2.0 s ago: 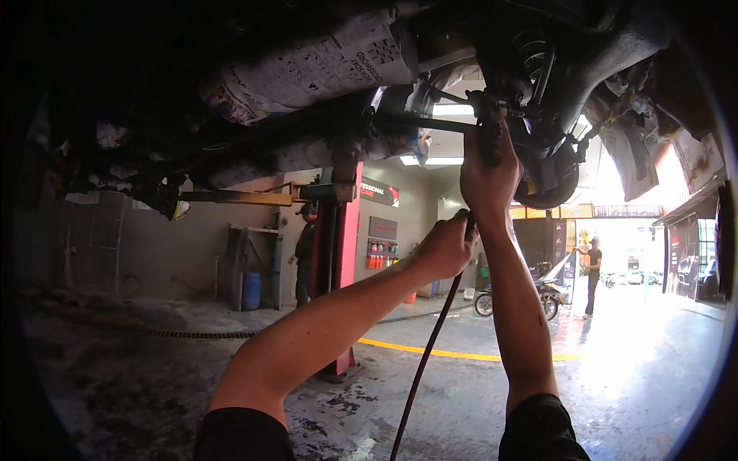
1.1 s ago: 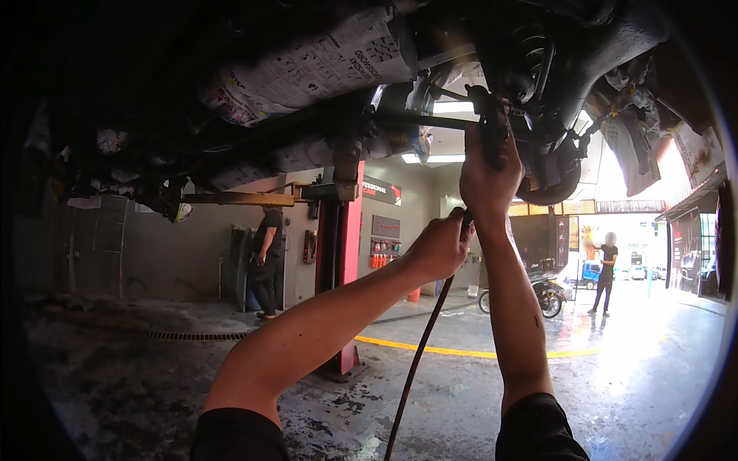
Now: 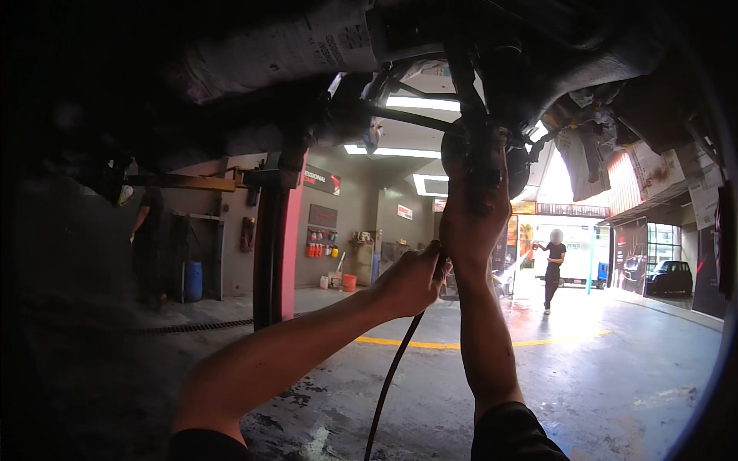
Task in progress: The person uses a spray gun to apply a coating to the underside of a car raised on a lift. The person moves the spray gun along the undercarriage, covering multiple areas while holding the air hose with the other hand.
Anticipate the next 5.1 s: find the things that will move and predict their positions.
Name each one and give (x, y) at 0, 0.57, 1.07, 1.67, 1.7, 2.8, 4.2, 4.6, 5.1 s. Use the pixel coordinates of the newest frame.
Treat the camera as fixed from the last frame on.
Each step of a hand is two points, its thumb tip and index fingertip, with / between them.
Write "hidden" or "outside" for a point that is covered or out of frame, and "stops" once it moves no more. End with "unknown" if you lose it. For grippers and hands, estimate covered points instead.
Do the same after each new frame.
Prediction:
metal spray gun with black cup: (487, 141) (529, 172) (481, 146) (456, 100) (457, 100) (405, 113) (444, 134) (446, 127) (447, 120)
long red air hose: (391, 371) (396, 384) (381, 374) (338, 323) (332, 321) (265, 244) (381, 203) (405, 197) (406, 188)
left hand: (443, 273)/(440, 260) (461, 286)/(459, 274) (418, 318)/(414, 250) (371, 261)/(367, 204) (368, 254)/(365, 198) (304, 167)/(299, 147) (405, 124)/(397, 96) (423, 117)/(414, 89) (426, 103)/(416, 78)
right hand: (456, 170)/(499, 135) (490, 186)/(529, 157) (460, 164)/(489, 136) (434, 113)/(439, 106) (434, 111)/(437, 107) (395, 108)/(387, 102) (452, 126)/(451, 116) (455, 119)/(454, 112) (457, 112)/(456, 105)

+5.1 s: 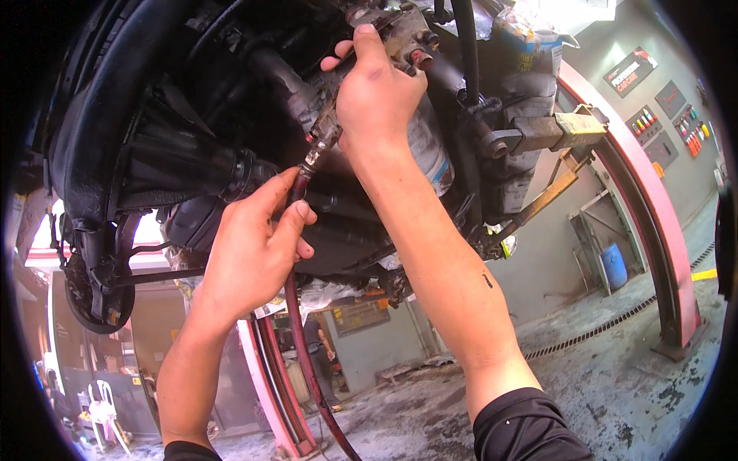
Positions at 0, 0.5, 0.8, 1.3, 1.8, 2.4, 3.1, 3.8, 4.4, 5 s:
metal spray gun with black cup: (399, 30) (403, 37) (416, 47) (428, 58) (409, 53) (423, 65) (430, 67) (460, 104) (506, 171) (551, 264)
long red air hose: (300, 341) (299, 339) (319, 343) (365, 350) (408, 349) (434, 358) (458, 368) (482, 374) (520, 402) (540, 435)
left hand: (302, 206)/(303, 178) (308, 203)/(305, 176) (324, 209)/(322, 181) (366, 221)/(366, 198) (400, 234)/(398, 217) (427, 243)/(421, 228) (456, 255)/(449, 231) (479, 268)/(473, 256) (523, 321)/(517, 305) (533, 386)/(536, 357)
right hand: (366, 27)/(357, 31) (371, 35)/(363, 40) (384, 41)/(376, 42) (395, 62)/(390, 64) (382, 79)/(385, 82) (389, 98)/(413, 64) (400, 112)/(427, 73) (429, 139)/(451, 100) (488, 224)/(492, 205) (530, 329)/(547, 299)

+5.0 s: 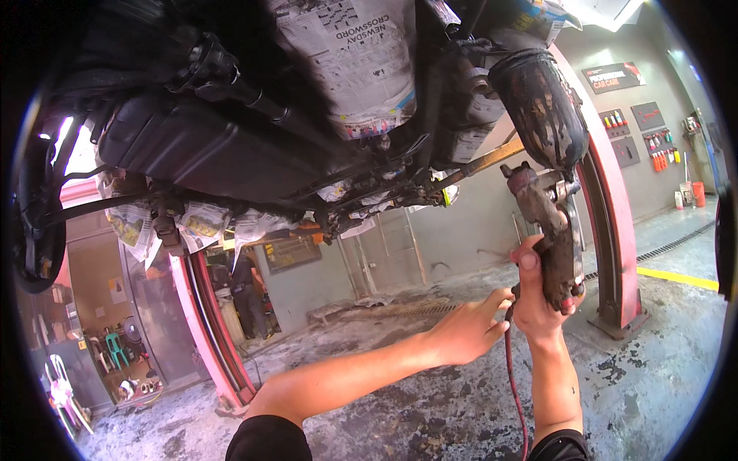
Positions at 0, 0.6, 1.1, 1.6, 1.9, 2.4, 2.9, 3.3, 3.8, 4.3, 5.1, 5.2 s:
metal spray gun with black cup: (547, 190) (522, 240) (514, 273) (499, 309) (474, 319) (472, 355) (455, 365) (444, 362) (455, 374) (471, 370) (420, 319) (412, 308)
long red air hose: (512, 380) (501, 370) (479, 382) (455, 388) (443, 387) (299, 430) (310, 438) (298, 449) (502, 411) (455, 449) (386, 356) (443, 383)
left hand: (502, 327)/(505, 296) (445, 284)/(439, 254) (446, 347)/(432, 312) (402, 429)/(389, 417) (399, 443)/(392, 432) outside/(383, 457) outside (353, 438)/(348, 432) (407, 394)/(414, 385) (447, 395)/(463, 386) (444, 402)/(448, 381) (448, 394)/(450, 383)
right hand: (519, 255)/(538, 226) (499, 295)/(521, 255) (487, 327)/(514, 290) (474, 359)/(485, 328) (454, 366)/(477, 330) (452, 395)/(461, 366) (445, 407)/(442, 377) (438, 410)/(430, 382) (442, 418)/(463, 383) (451, 407)/(473, 383) (398, 345)/(412, 333) (394, 333)/(408, 319)

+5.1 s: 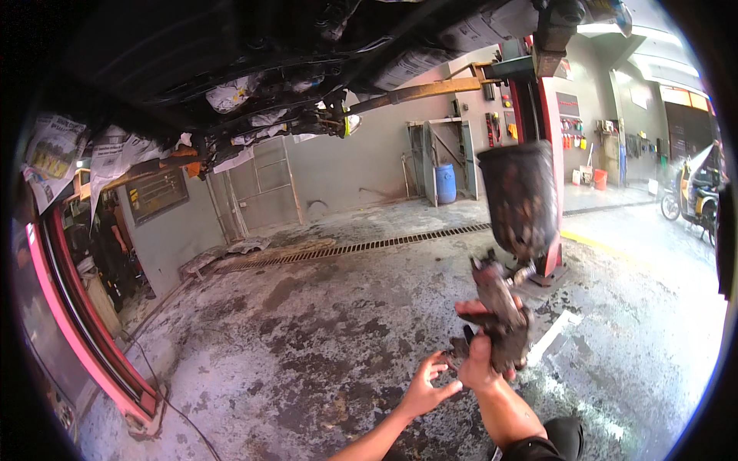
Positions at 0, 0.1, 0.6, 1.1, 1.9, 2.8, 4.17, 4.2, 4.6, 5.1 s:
metal spray gun with black cup: (502, 282) (484, 264) (491, 202) (516, 146) (504, 100) (493, 96) (499, 98) (498, 98) (495, 98) (488, 113)
long red air hose: (441, 360) (436, 357) (434, 332) (429, 294) (415, 219) (415, 224) (406, 236) (406, 236) (398, 226) (383, 231)
left hand: (459, 382)/(443, 352) (452, 369)/(441, 354) (451, 367)/(447, 370) (425, 358)/(426, 368) (368, 283)/(356, 281) (373, 299)/(358, 297) (374, 311)/(360, 310) (373, 311)/(360, 310) (369, 305)/(355, 304) (359, 315)/(343, 314)
right hand: (478, 337)/(470, 306) (466, 317)/(460, 284) (481, 239)/(490, 206) (511, 173)/(519, 151) (497, 111)/(494, 116) (485, 106)/(488, 100) (491, 113)/(495, 102) (490, 112)/(495, 102) (487, 111)/(486, 109) (479, 126)/(477, 126)

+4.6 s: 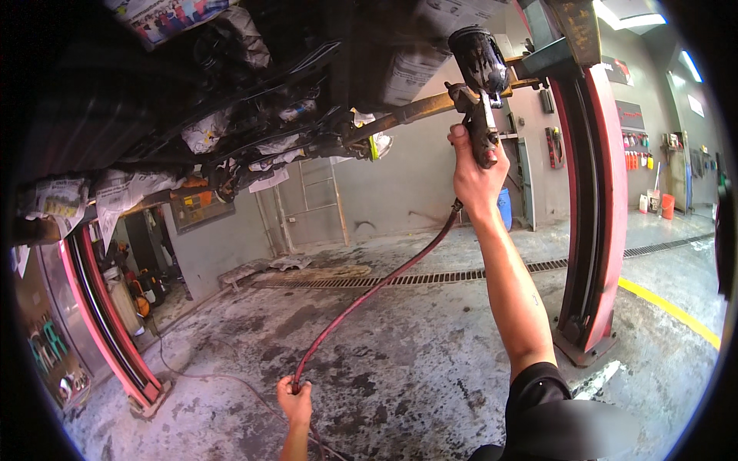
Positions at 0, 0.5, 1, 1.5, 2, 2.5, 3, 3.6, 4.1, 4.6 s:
metal spray gun with black cup: (475, 99) (470, 131) (467, 136) (476, 143) (476, 164) (447, 162) (443, 163) (458, 151) (448, 162) (496, 154)
long red air hose: (369, 293) (353, 296) (355, 300) (352, 308) (356, 321) (340, 320) (342, 324) (340, 313) (351, 325) (351, 318)
left hand: (307, 383)/(292, 377) (297, 389)/(281, 383) (298, 388)/(283, 382) (297, 389)/(283, 384) (295, 392)/(280, 386) (287, 394)/(273, 389) stops
right hand: (458, 127)/(463, 124) (451, 159)/(453, 156) (447, 169)/(463, 150) (453, 181)/(469, 155) (455, 205)/(469, 174) (428, 201)/(445, 173) (426, 200)/(444, 173) (434, 189)/(456, 161) (432, 198)/(449, 172) (474, 201)/(489, 173)

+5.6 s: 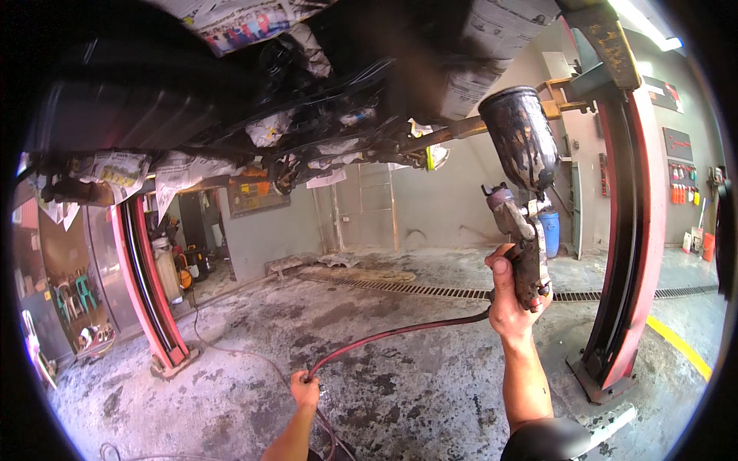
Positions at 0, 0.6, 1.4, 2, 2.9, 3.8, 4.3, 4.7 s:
metal spray gun with black cup: (519, 210) (498, 239) (464, 293) (430, 306) (423, 310) (416, 310) (419, 305) (419, 302)
long red air hose: (394, 331) (365, 339) (355, 375) (341, 348) (367, 388) (384, 420) (355, 391) (339, 402)
left hand: (315, 377)/(305, 370) (264, 353)/(257, 351) (251, 390)/(248, 381) (373, 381)/(382, 367) (416, 398)/(413, 387) (414, 398)/(427, 411) (415, 394)/(418, 391) (417, 397)/(420, 396)
right hand: (496, 259)/(506, 241) (478, 284)/(486, 258) (440, 340)/(471, 299) (410, 350)/(431, 315) (411, 347)/(426, 320) (422, 349)/(414, 333) (415, 341)/(420, 319) (417, 342)/(418, 323)

